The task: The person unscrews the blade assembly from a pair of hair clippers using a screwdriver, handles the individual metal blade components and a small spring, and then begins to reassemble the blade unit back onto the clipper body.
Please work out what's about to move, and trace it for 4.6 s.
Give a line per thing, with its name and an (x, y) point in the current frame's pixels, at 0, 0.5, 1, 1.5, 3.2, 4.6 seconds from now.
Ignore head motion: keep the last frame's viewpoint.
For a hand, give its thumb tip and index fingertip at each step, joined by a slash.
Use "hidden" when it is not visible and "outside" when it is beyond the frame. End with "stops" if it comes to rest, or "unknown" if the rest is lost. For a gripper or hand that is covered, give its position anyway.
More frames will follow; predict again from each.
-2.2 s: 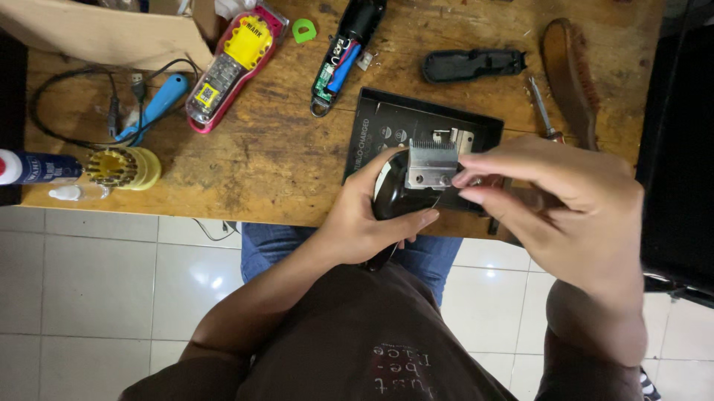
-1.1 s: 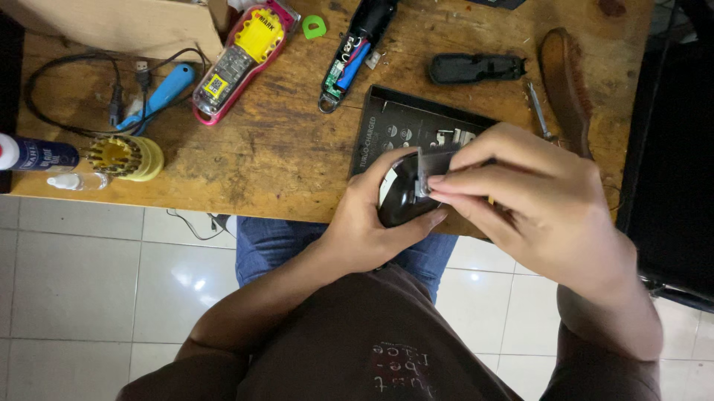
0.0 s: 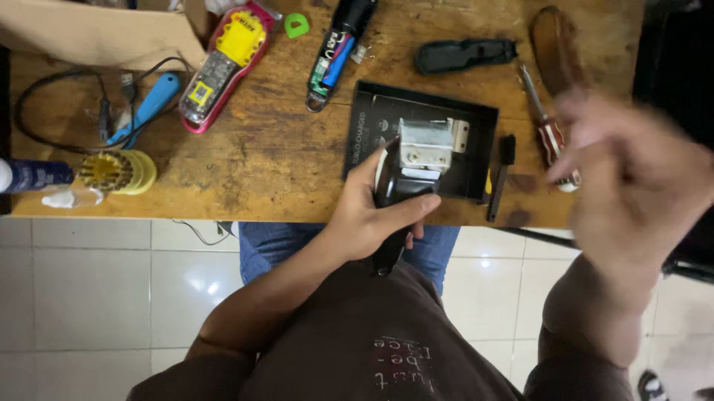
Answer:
black hair clipper with silver blade: (408, 189) (402, 191) (403, 191) (414, 187) (417, 193) (248, 180)
screwdriver with stars-and-stripes handle: (548, 131) (548, 131) (548, 125) (663, 169) (592, 138) (524, 94)
left hand: (432, 202)/(433, 160) (426, 197)/(422, 167) (425, 199)/(423, 167) (436, 202)/(436, 153) (441, 208)/(442, 162) (267, 177)/(265, 144)
right hand: (531, 137)/(529, 131) (540, 184)/(541, 177) (542, 153)/(562, 133) outside/(712, 163) outside/(651, 89) (599, 69)/(583, 63)

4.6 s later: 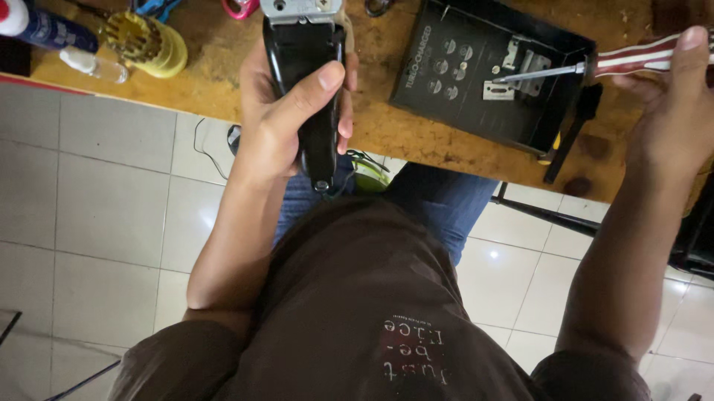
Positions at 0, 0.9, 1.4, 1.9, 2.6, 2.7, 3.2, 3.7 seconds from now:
black hair clipper with silver blade: (307, 72) (339, 96) (356, 104) (307, 114) (296, 122) (291, 134) (275, 175) (254, 180)
screwdriver with stars-and-stripes handle: (602, 66) (697, 48) (610, 86) (617, 65) (628, 61) (623, 64) (599, 20) (599, 20)
left hand: (332, 70)/(332, 38) (363, 103)/(357, 78) (382, 115)/(376, 90) (332, 122)/(326, 93) (317, 134)/(314, 106) (312, 141)/(311, 112) (293, 195)/(294, 144) (277, 204)/(274, 154)
right hand: (688, 56)/(668, 50) outside/(712, 78) (607, 123)/(635, 136) (636, 99)/(657, 99) (652, 90)/(658, 88) (655, 97)/(654, 93) (362, 187)/(368, 184) (330, 126)/(337, 125)

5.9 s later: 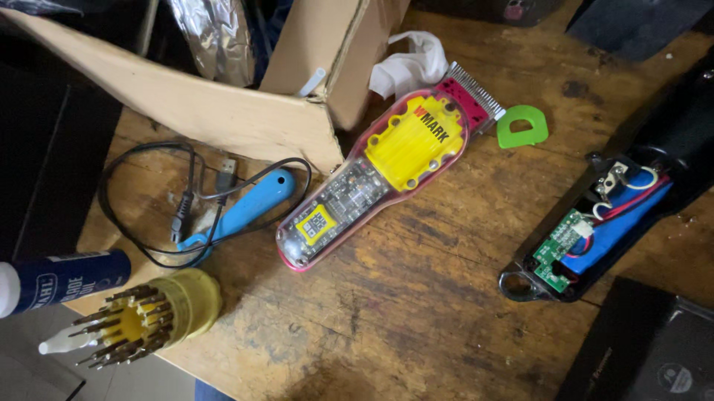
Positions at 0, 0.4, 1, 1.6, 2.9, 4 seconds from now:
shallow black box tray: (653, 354) (653, 354) (653, 354) (653, 354) (653, 354) outside
right hand: (396, 216)/(400, 214) (403, 222)/(407, 219) (461, 387)/(455, 374) outside outside outside

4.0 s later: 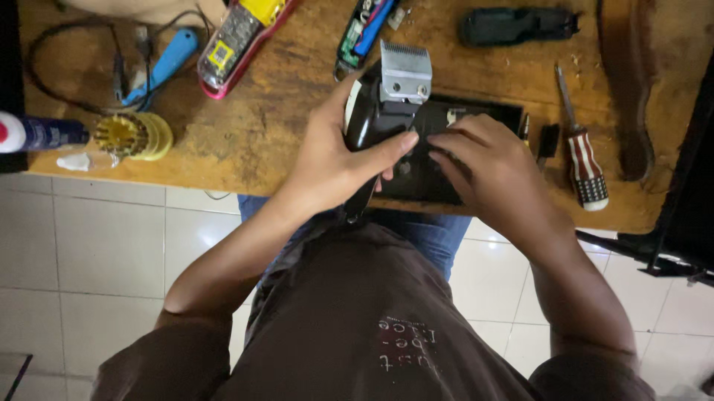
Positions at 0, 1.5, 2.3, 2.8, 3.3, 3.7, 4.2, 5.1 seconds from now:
black hair clipper with silver blade: (382, 123) (416, 134) (428, 138) (428, 134) (424, 130) (424, 128) (427, 127) (431, 130)
shallow black box tray: (448, 150) (452, 122) stops
small silver screw: hidden hidden hidden hidden (457, 111) (455, 112) (461, 113) (470, 118)
left hand: (412, 138)/(401, 89) (436, 170)/(448, 110) (447, 179)/(461, 117) (449, 175)/(464, 116) (445, 172)/(452, 118) (451, 162)/(451, 99) (453, 162)/(452, 93) (461, 170)/(461, 104)
right hand: (432, 165)/(434, 145) (471, 128)/(483, 106) (472, 142)/(472, 118) (468, 128)/(471, 111) (465, 126)/(472, 105) (460, 120)/(476, 102) (469, 125)/(476, 108) (478, 130)/(491, 105)

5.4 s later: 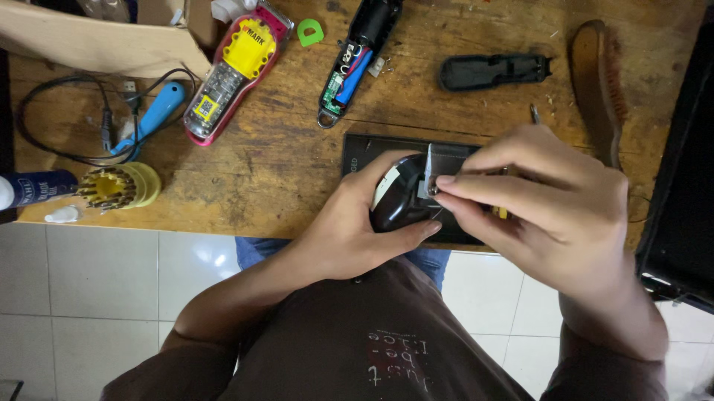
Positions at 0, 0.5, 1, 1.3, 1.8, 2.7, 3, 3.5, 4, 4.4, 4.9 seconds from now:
black hair clipper with silver blade: (406, 193) (406, 194) (410, 204) (414, 211) (413, 206) (409, 202) (410, 202) (419, 222) (418, 222) (415, 213) (410, 199)
small silver screw: (434, 189) (438, 192) (442, 207) (447, 218) (447, 210) (444, 203) (441, 202) (452, 235) (450, 227) (448, 220) (444, 206)
left hand: (436, 233)/(432, 165) (436, 231)/(432, 164) (436, 246)/(440, 170) (437, 248)/(441, 170) (432, 247)/(436, 168) (436, 241)/(436, 169) (440, 242)/(438, 169) (442, 265)/(451, 187) (441, 262)/(450, 184) (438, 247)/(439, 168) (437, 220)/(417, 146)
right hand: (442, 197)/(450, 180) (446, 190)/(452, 176) (450, 212)/(456, 195) (448, 234)/(465, 217) (441, 244)/(466, 204) (452, 234)/(463, 192) (449, 213)/(457, 194) (454, 246)/(472, 231) (456, 260)/(466, 234) (447, 243)/(466, 222) (440, 204)/(464, 201)

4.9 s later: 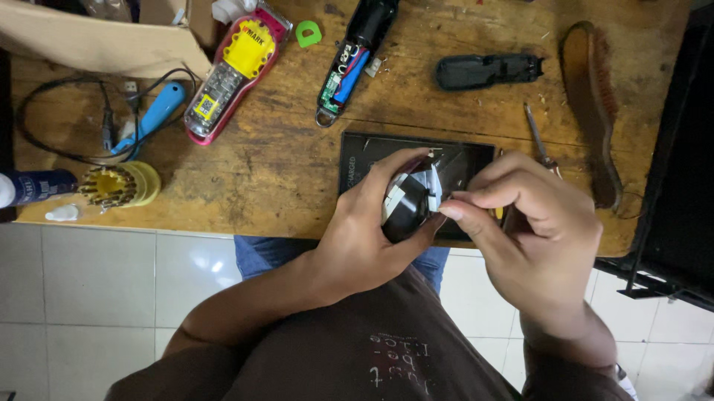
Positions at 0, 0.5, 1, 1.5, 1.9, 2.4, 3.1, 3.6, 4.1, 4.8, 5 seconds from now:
black hair clipper with silver blade: (412, 200) (408, 199) (409, 205) (408, 204) (409, 199) (410, 201) (412, 211) (422, 204) (409, 177) (432, 187) (437, 191)
screwdriver with stars-and-stripes handle: (544, 156) (544, 156) (544, 156) (544, 156) (544, 156) (544, 156) (544, 156) (544, 156) (570, 183) (667, 222) (668, 226)
small silver screw: (447, 207) (443, 194) (442, 198) (441, 202) (440, 200) (439, 197) (438, 194) (439, 167) (430, 139) (439, 164) (448, 169)
left hand: (439, 221)/(419, 147) (439, 228)/(425, 158) (441, 238)/(428, 165) (435, 230)/(418, 159) (437, 217)/(411, 148) (439, 229)/(422, 161) (441, 239)/(439, 176) (437, 220)/(440, 168) (427, 186)/(430, 146) (429, 227)/(417, 152) (440, 225)/(450, 142)
right hand: (442, 205)/(467, 202) (450, 210)/(459, 186) (459, 217)/(460, 198) (452, 208)/(458, 190) (448, 194)/(458, 194) (440, 203)/(458, 194) (448, 209)/(460, 182) (602, 174)/(608, 159) (552, 211)/(573, 196) outside/(692, 222) outside/(685, 212)

